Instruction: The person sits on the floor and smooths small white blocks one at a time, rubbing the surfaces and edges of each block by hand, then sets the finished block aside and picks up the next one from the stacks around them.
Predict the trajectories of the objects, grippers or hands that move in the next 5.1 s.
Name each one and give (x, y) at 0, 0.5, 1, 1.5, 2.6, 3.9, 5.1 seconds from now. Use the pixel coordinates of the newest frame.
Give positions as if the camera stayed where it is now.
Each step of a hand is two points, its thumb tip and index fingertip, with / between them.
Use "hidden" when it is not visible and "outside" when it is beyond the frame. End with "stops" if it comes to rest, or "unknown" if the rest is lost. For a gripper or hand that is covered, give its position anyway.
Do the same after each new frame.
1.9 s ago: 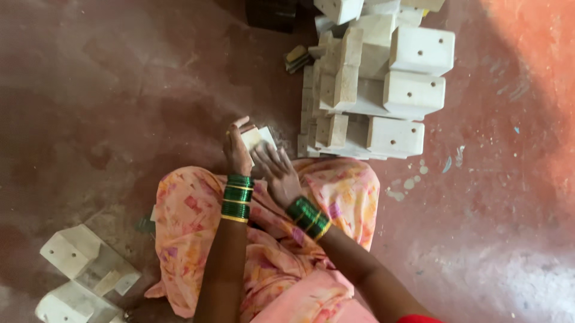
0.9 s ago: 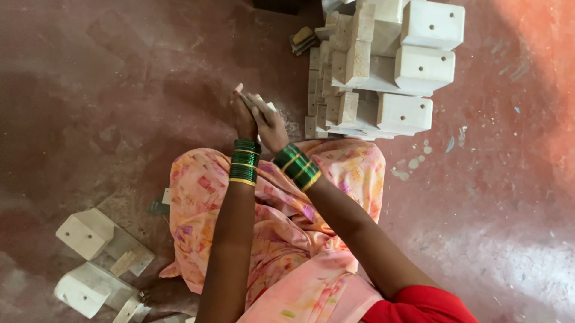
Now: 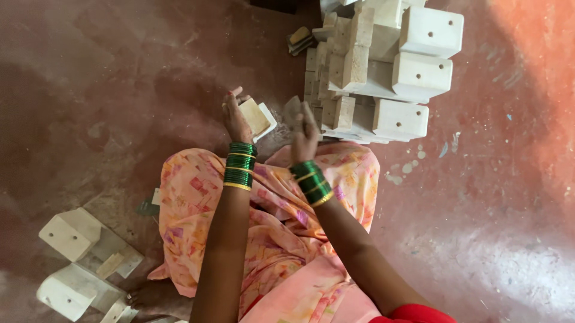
white stepped block with holes: (257, 119) (259, 119) (258, 121) (251, 136) (254, 157) (250, 150) (240, 127)
grey sandpaper piece: (293, 111) (269, 141) (272, 125) (265, 135) (267, 136) (268, 130) (262, 128)
left hand: (226, 85)/(240, 78) (228, 88)/(240, 82) (237, 88)/(233, 77) (251, 118)/(223, 105) (239, 148)/(224, 128) (226, 148)/(228, 134) (205, 116)/(222, 107)
right hand: (292, 116)/(294, 103) (277, 130)/(272, 125) (272, 122)/(270, 111) (258, 133)/(253, 121) (261, 149)/(251, 136) (265, 133)/(247, 125) (265, 129)/(267, 122)

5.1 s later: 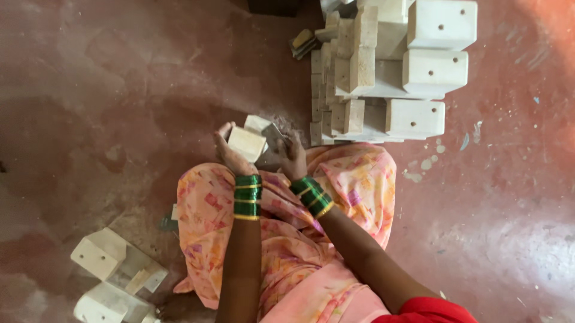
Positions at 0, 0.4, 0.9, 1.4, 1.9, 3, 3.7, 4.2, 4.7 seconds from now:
white stepped block with holes: (251, 139) (251, 141) (244, 155) (246, 154) (238, 139) (261, 158) (270, 163) (248, 153) (250, 152)
grey sandpaper piece: (273, 137) (268, 157) (261, 167) (272, 164) (237, 168) (306, 141) (285, 143) (285, 125) (286, 135)
left hand: (214, 131)/(231, 120) (210, 131)/(226, 121) (199, 155)/(216, 145) (198, 156)/(213, 144) (178, 132)/(197, 117) (250, 144)/(243, 132) (257, 152)/(255, 138) (216, 155)/(188, 133) (210, 142)/(206, 129)
right hand: (275, 139)/(277, 130) (259, 155)/(255, 144) (250, 163)/(240, 151) (276, 164)/(271, 157) (241, 175)/(235, 159) (307, 139)/(307, 129) (278, 137)/(274, 133) (281, 126)/(280, 128) (277, 131)/(273, 128)

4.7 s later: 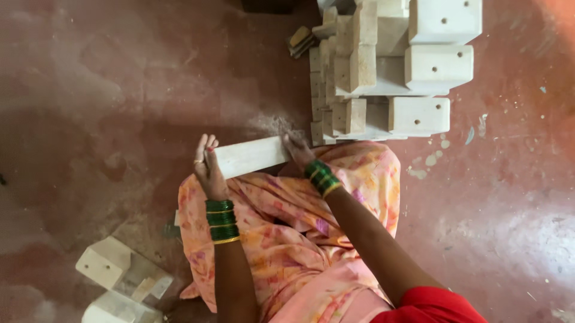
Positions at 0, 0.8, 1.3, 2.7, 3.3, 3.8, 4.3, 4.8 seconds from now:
white stepped block with holes: (251, 156) (251, 155) (259, 155) (256, 149) (252, 151) (258, 145) (253, 150) (244, 156)
grey sandpaper piece: (287, 136) (285, 137) (268, 159) (251, 163) (254, 152) (284, 148) (292, 142) (255, 149)
left hand: (209, 148)/(205, 135) (200, 163)/(213, 135) (202, 171)/(216, 141) (255, 167)/(239, 144) (233, 168)/(229, 146) (246, 147)/(229, 137) (223, 154)/(220, 145) (220, 166)/(208, 164)
right hand: (278, 133)/(274, 130) (272, 147)/(271, 134) (261, 176)/(260, 154) (260, 177)/(249, 164) (269, 177)/(257, 150) (280, 142)/(276, 131) (287, 150)/(288, 138) (255, 153)/(250, 142)

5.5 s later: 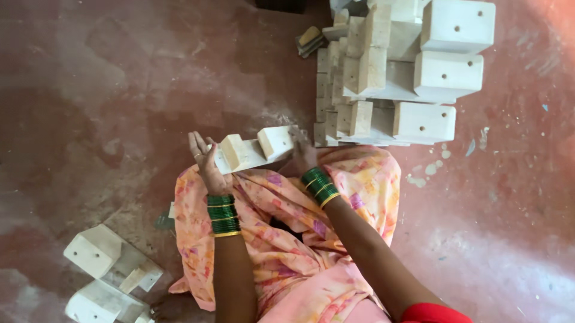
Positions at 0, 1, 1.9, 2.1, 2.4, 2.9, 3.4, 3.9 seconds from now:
white stepped block with holes: (252, 151) (263, 161) (258, 161) (266, 155) (273, 146) (253, 152) (249, 152) (267, 146)
grey sandpaper piece: (296, 135) (289, 140) (257, 129) (250, 161) (257, 165) (269, 173) (261, 181) (250, 134)
left hand: (211, 144)/(194, 129) (251, 156)/(249, 140) (229, 148)/(237, 134) (229, 149)/(233, 135) (233, 141)/(242, 126) (210, 150)/(221, 138) (203, 158)/(211, 148) (236, 158)/(245, 154)
right hand: (289, 132)/(285, 125) (278, 136)/(274, 134) (250, 126)/(246, 125) (253, 158)/(245, 141) (256, 159)/(247, 137) (277, 181)/(263, 162) (265, 172)/(257, 170) (254, 148)/(249, 124)

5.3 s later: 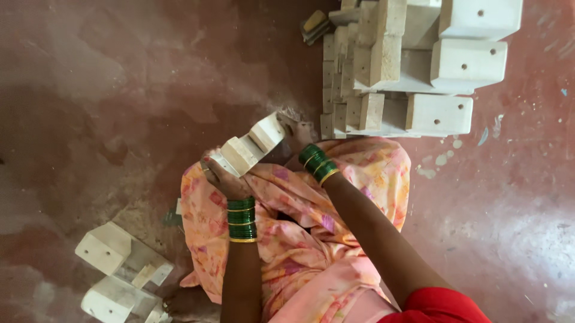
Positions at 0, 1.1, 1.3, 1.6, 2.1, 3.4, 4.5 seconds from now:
white stepped block with holes: (252, 146) (252, 145) (254, 146) (265, 147) (265, 149) (269, 148) (264, 144)
grey sandpaper piece: (287, 120) (273, 157) (265, 136) (275, 127) (308, 119) (303, 132) (284, 156)
left hand: (205, 157)/(213, 151) (204, 156)/(213, 148) (216, 155)/(223, 147) (238, 151)/(244, 143) (228, 147)/(235, 140) (234, 147)/(240, 139) (228, 151)/(234, 141)
right hand: (278, 118)/(283, 115) (276, 161)/(273, 145) (265, 158)/(256, 133) (271, 151)/(259, 129) (304, 127)/(299, 117) (299, 128)/(293, 128) (290, 149)/(280, 153)

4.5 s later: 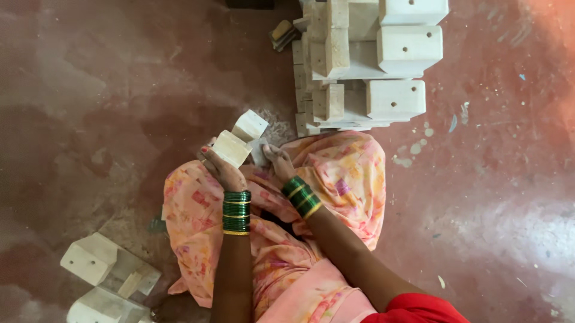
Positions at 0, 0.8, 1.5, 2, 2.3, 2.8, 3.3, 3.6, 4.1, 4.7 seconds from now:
white stepped block with holes: (238, 141) (247, 147) (256, 152) (262, 151) (255, 154) (258, 151) (260, 151) (246, 145) (226, 145) (232, 147)
grey sandpaper piece: (259, 151) (268, 123) (259, 132) (272, 123) (262, 134) (268, 133) (272, 122) (278, 122) (267, 118) (264, 116)
left hand: (203, 148)/(210, 140) (215, 152)/(225, 149) (238, 149)/(246, 145) (249, 154)/(252, 150) (241, 148)/(245, 145) (245, 142)/(247, 135) (247, 149)/(250, 146) (215, 144)/(224, 141) (181, 156)/(192, 152) (191, 150)/(201, 147)
right hand: (263, 144)/(254, 149) (266, 122)/(266, 113) (254, 130)/(250, 127) (265, 123)/(258, 115) (260, 128)/(256, 124) (267, 137)/(263, 127) (259, 118)/(258, 117) (277, 107)/(277, 102) (276, 118)/(275, 112) (261, 105)/(262, 97)

